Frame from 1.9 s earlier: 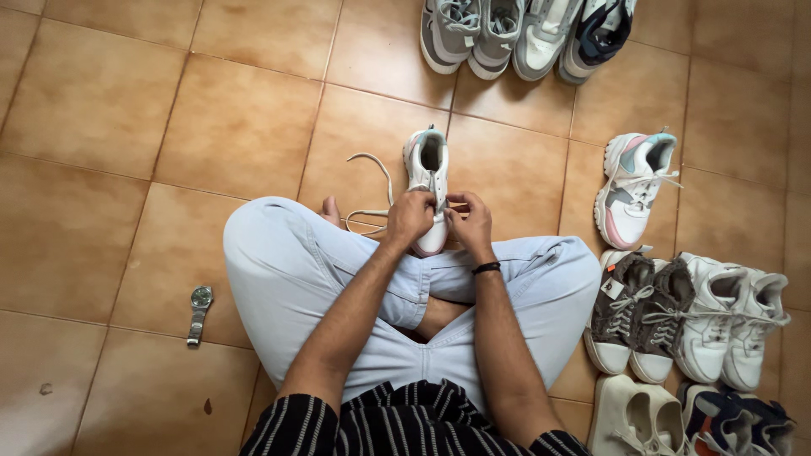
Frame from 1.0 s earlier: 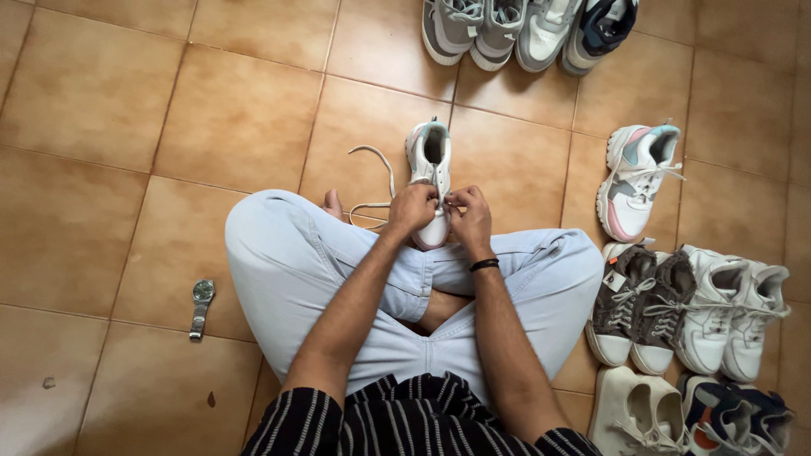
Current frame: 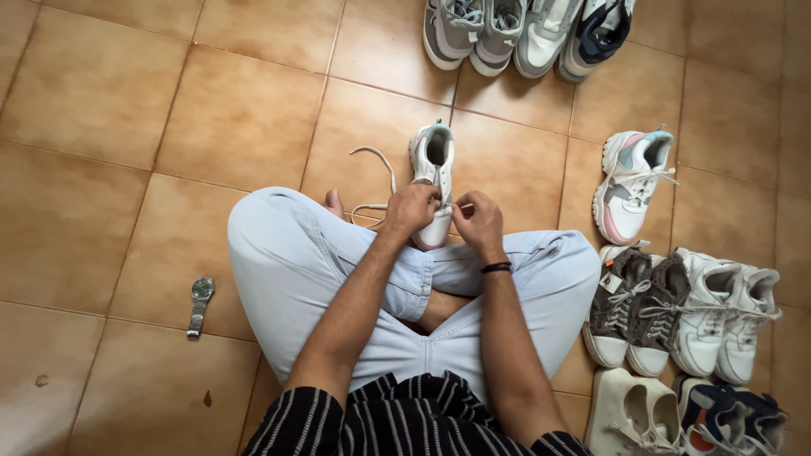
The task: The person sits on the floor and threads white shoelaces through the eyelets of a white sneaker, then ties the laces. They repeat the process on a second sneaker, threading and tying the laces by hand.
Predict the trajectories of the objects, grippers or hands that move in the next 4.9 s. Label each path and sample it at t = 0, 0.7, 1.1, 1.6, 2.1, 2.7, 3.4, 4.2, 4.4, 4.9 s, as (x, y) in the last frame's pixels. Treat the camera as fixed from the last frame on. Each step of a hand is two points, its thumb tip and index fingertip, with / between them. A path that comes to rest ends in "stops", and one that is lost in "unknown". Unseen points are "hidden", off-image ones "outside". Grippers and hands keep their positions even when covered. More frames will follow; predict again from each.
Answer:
left hand: (438, 203)/(439, 194) (437, 204)/(436, 201) (437, 204)/(433, 201) (436, 202)/(432, 202) (439, 201)/(437, 200) (436, 197)/(441, 189) (430, 198)/(432, 187) (418, 200)/(413, 197) (427, 199)/(416, 194) (424, 200)/(420, 192)
right hand: (453, 205)/(460, 206) (462, 198)/(470, 197) (479, 202)/(486, 204) (442, 204)/(451, 200) (474, 199)/(478, 196) (485, 199)/(488, 203) (482, 200)/(481, 202) (453, 203)/(460, 205) (453, 196)/(459, 197) (448, 201)/(451, 206)

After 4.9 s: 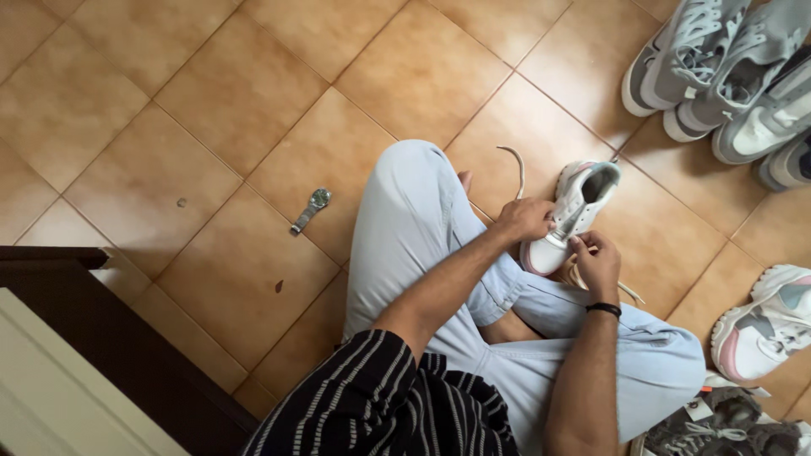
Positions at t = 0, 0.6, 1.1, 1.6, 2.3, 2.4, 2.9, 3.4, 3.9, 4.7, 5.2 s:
white shoelace: (558, 238) (585, 244) (636, 357) (796, 374) (741, 367) (670, 340) (579, 253) (577, 246) (576, 246) (602, 268) (800, 372)
left hand: (553, 226)/(551, 217) (573, 240)/(566, 238) (662, 299)/(653, 297) (790, 398)/(799, 382) (658, 202)/(683, 182) (544, 115)/(540, 105) (579, 240)/(567, 225) (565, 239)/(556, 233) (560, 230)/(552, 229) (583, 260)/(565, 258) (803, 366)/(777, 361)
right hand: (574, 238)/(575, 244) (609, 258)/(603, 264) (684, 320)/(667, 324) (786, 380)/(770, 375) outside outside (599, 256)/(609, 259) (591, 250)/(601, 257) (591, 249)/(609, 251) (638, 282)/(630, 293) outside/(809, 389)

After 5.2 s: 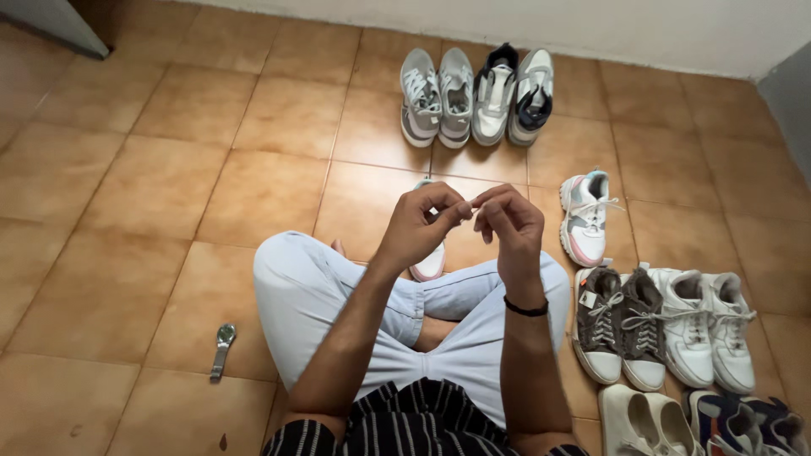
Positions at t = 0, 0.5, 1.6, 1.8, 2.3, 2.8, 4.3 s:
white shoelace: (471, 209) (488, 177) (393, 229) (392, 231) (422, 232) (411, 233) (455, 218)
left hand: (467, 205)/(466, 212) (475, 183)/(482, 165) (284, 151)/(274, 140) (321, 193)/(284, 167) (395, 231)/(389, 227) (402, 232)/(395, 230) (451, 212)/(451, 214)
right hand: (493, 202)/(483, 215) (495, 186)/(506, 174) (451, 207)/(453, 205) (418, 246)/(428, 237) (536, 210)/(538, 212) (423, 230)/(431, 225) (477, 209)/(472, 222)

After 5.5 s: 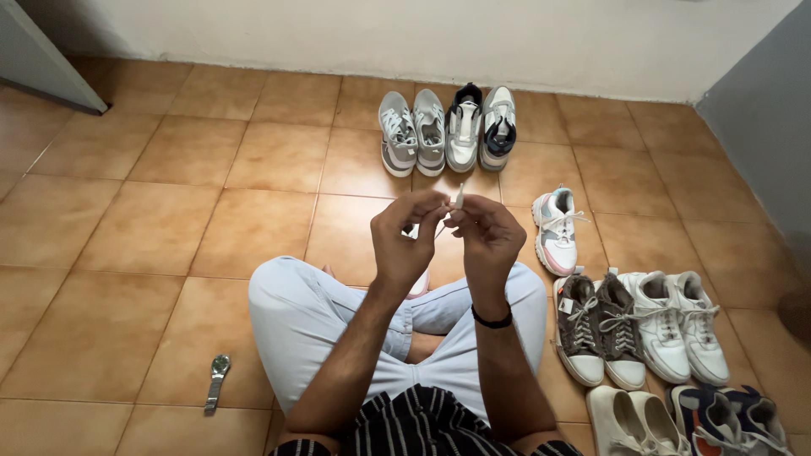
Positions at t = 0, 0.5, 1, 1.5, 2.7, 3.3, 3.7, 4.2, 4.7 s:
white sneaker with pink and teal trim: (417, 260) (417, 260) (417, 260) (417, 260) (396, 256) stops
white shoelace: (455, 205) (454, 205) (454, 201) (432, 249) (389, 263) (390, 266) (392, 270) (389, 264) (380, 261)
left hand: (443, 204)/(439, 195) (447, 199)/(440, 183) (451, 198)/(448, 178) (367, 188)/(370, 178) (391, 259)/(380, 252) (391, 260)/(383, 254) (386, 258)/(383, 256) (381, 255)/(377, 252) (325, 243)/(321, 237)
right hand: (457, 210)/(465, 198) (458, 202)/(462, 203) (462, 201)/(466, 199) (512, 201)/(516, 202) (397, 255)/(399, 253) stops

